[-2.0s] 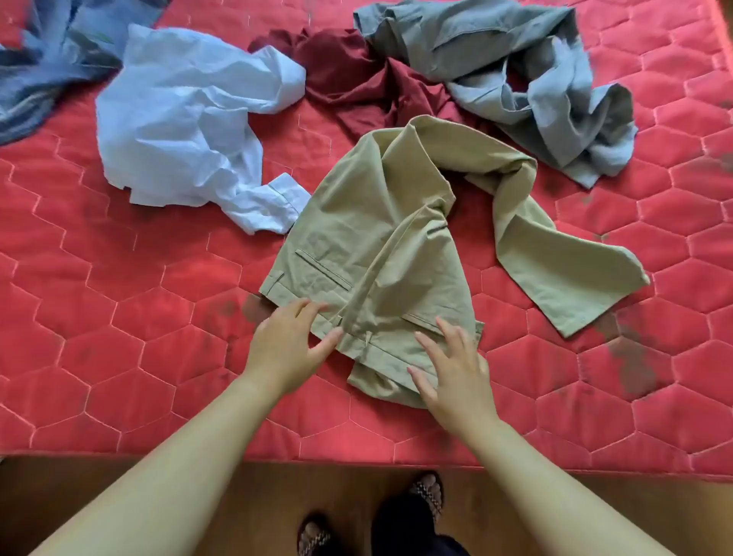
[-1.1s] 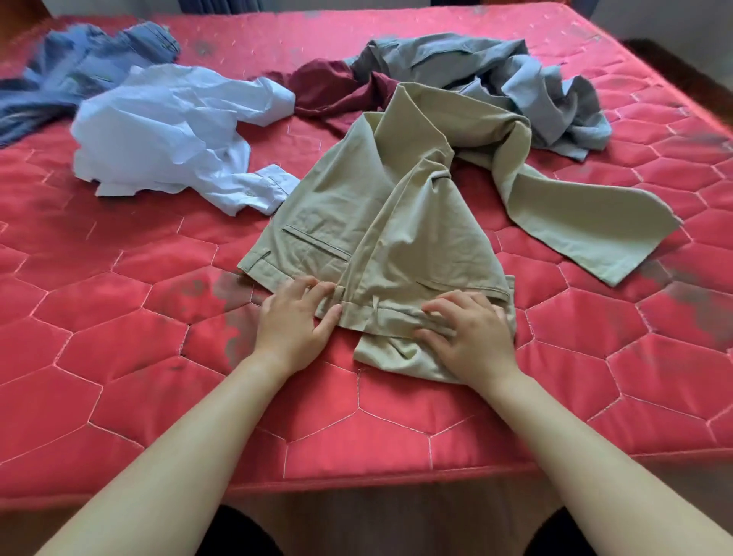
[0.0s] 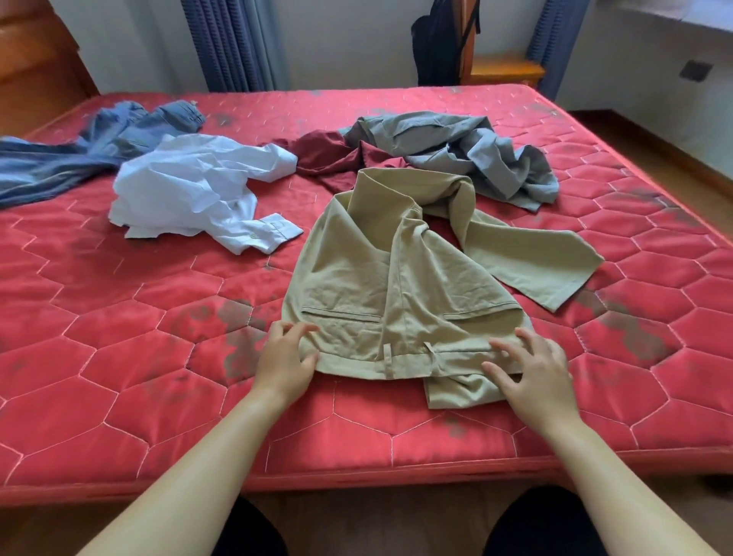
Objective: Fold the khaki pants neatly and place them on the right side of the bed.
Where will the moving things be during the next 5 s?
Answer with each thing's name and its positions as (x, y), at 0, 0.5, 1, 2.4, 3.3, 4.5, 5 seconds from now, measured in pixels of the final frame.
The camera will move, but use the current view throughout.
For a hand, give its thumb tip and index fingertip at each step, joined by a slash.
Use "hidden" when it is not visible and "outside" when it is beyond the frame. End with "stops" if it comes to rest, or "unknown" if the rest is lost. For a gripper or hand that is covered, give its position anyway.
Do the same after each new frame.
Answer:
khaki pants: (412, 281) (405, 278) (410, 265) (388, 293) (379, 296) outside hidden
left hand: (314, 354)/(319, 330) (277, 366)/(304, 351) (304, 289)/(304, 288) (212, 274)/(219, 278) (262, 307)/(254, 314) unknown
right hand: (485, 368)/(490, 348) (393, 358)/(391, 327) (419, 329)/(408, 316) (472, 284)/(492, 253) (449, 310)/(455, 305) unknown

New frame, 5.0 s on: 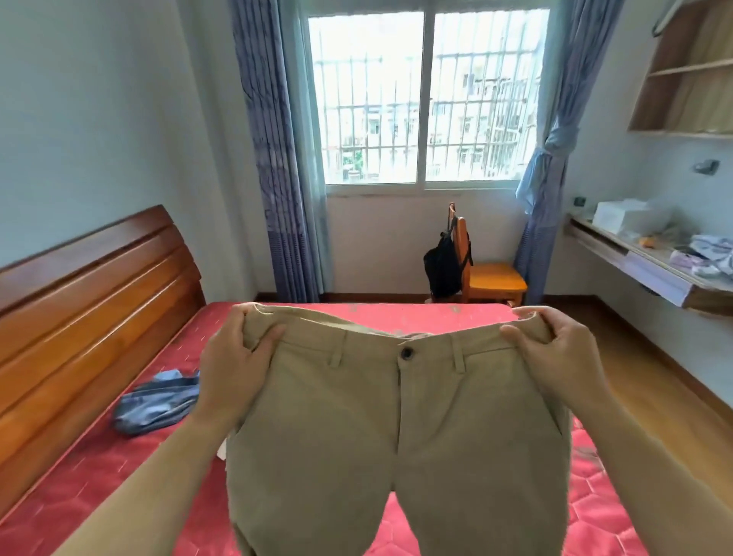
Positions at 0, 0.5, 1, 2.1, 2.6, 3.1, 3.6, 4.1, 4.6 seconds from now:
khaki pants: (399, 441) (371, 382) (373, 331) (425, 293) (524, 425) (680, 275) outside outside outside
left hand: (282, 324)/(267, 317) (309, 314)/(297, 321) (389, 275)/(385, 279) (407, 232)/(397, 209) (498, 370)/(499, 339) (588, 197)/(578, 168) (667, 449)/(662, 406) (556, 544)/(543, 507) (488, 529)/(469, 508)
right hand: (499, 330)/(508, 319) (477, 327)/(482, 331) (393, 291)/(378, 279) (492, 233)/(501, 213) (583, 409)/(591, 382) (703, 215)/(720, 181) outside (650, 554)/(641, 515) (551, 525)/(546, 498)

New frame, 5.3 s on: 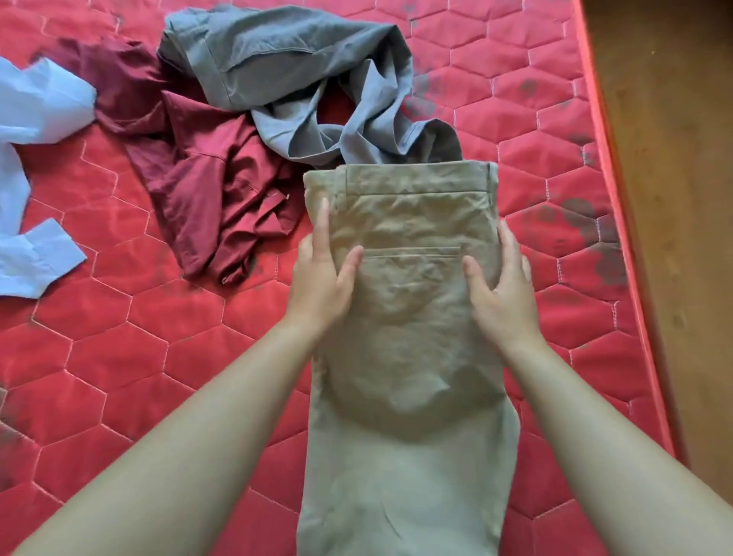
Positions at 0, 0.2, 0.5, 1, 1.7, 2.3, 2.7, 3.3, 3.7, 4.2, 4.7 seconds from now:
khaki pants: (407, 367) (405, 362) (405, 362) (405, 362) (413, 348) (417, 286) (403, 274) (404, 312) (495, 392) (484, 396) (484, 396)
left hand: (356, 249)/(323, 200) (359, 336)/(348, 289) (355, 435)/(349, 393) (338, 478)/(324, 433) (347, 412)/(365, 402) (358, 304)/(344, 265) (358, 190)/(329, 172) (363, 264)/(323, 231) (464, 363)/(429, 306) (486, 347)/(485, 310) (446, 309)/(426, 274)
right hand: (467, 259)/(501, 222) (452, 336)/(483, 300) (447, 434)/(458, 392) (417, 501)/(420, 452) outside/(477, 480) (526, 277)/(529, 259) (460, 180)/(488, 144) (450, 260)/(474, 223) (574, 357)/(602, 322) (521, 345)/(531, 312) (487, 320)/(500, 290)

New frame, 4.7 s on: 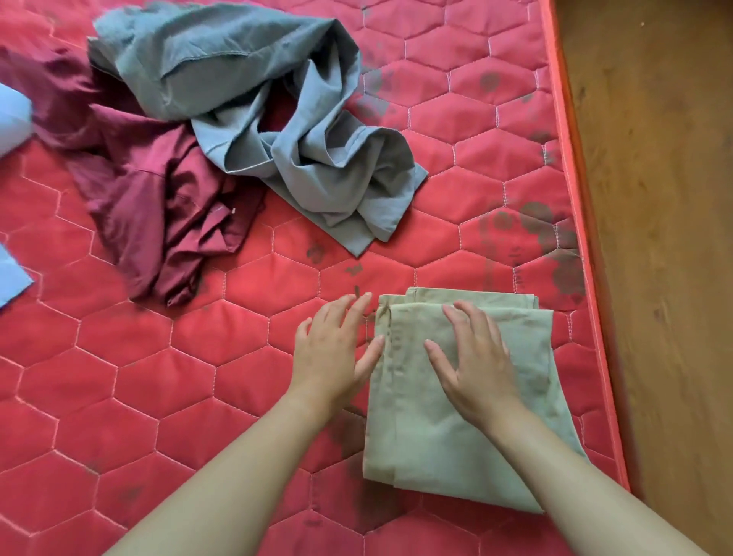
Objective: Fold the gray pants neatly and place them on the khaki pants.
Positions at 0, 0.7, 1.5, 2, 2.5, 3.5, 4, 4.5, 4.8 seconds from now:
gray pants: (263, 109) (280, 90) (280, 137) (252, 160) (228, 217) (269, 249) (263, 233) (230, 261) (216, 221)
left hand: (380, 333)/(368, 293) (164, 206)/(162, 189) (180, 205)/(175, 187) (121, 228)/(127, 223) (79, 300)/(76, 291) (165, 182)/(160, 164) (150, 167)/(123, 175) (60, 256)/(34, 239) unknown
right hand: (427, 341)/(443, 308) (284, 168)/(291, 144) (288, 272)/(286, 257) (249, 262)/(268, 235) (170, 206)/(180, 204) (288, 180)/(296, 160) (329, 175)/(364, 111) (216, 194)/(232, 193) unknown

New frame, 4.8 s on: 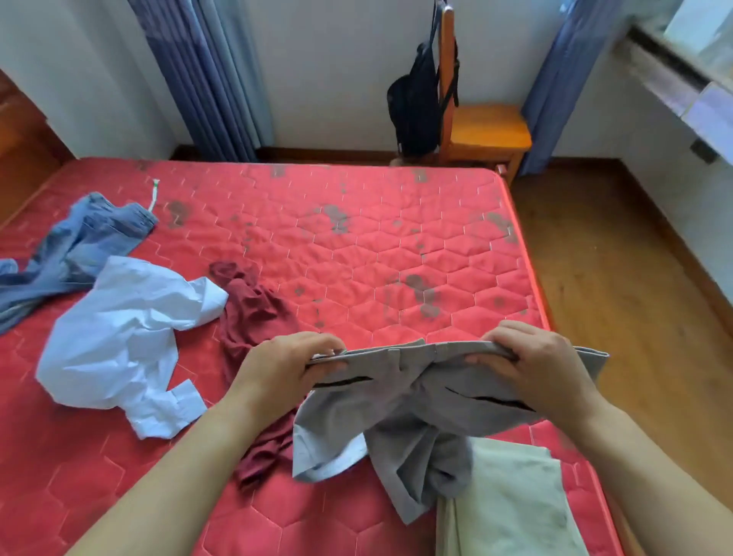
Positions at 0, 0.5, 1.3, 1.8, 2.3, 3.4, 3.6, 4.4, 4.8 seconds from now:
gray pants: (412, 401) (344, 486) outside hidden hidden outside outside hidden hidden
left hand: (342, 365)/(344, 348) outside/(19, 231) unknown
right hand: (464, 355)/(485, 354) (670, 216)/(684, 250) (131, 471)/(71, 487) unknown

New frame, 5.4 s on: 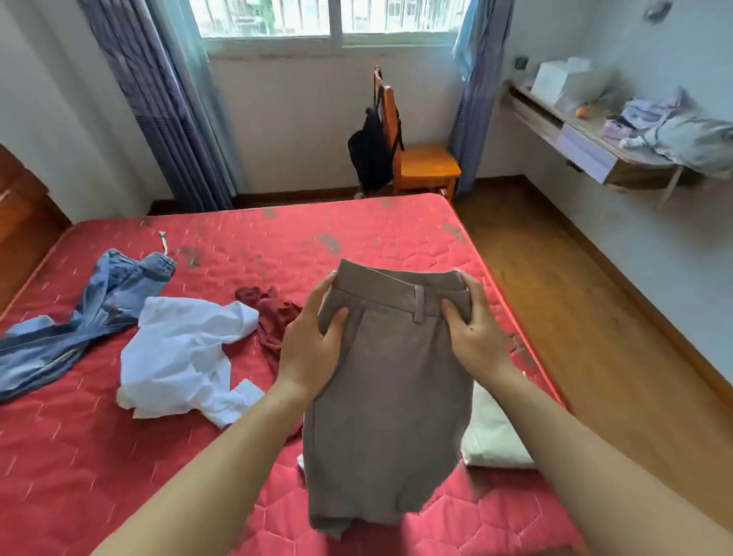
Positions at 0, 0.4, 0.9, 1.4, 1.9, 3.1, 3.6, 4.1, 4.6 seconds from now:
gray pants: (387, 401) (395, 361) (383, 377) (379, 394) (381, 395) (435, 323) (446, 305) (406, 340) (398, 386)
left hand: (344, 310)/(338, 271) (370, 293)/(363, 271) (362, 389)/(352, 378) (350, 401)/(344, 385) (357, 421)/(349, 387) (381, 324)/(388, 314) (395, 263)/(400, 251) (375, 293)/(374, 290) (363, 429)/(369, 420)
right hand: (443, 302)/(448, 271) (429, 292)/(436, 272) (416, 393)/(425, 380) (413, 410)/(418, 405) (407, 441)/(425, 436) (479, 316)/(484, 313) (508, 261)/(522, 243) (442, 289)/(443, 285) (432, 435)/(433, 425)

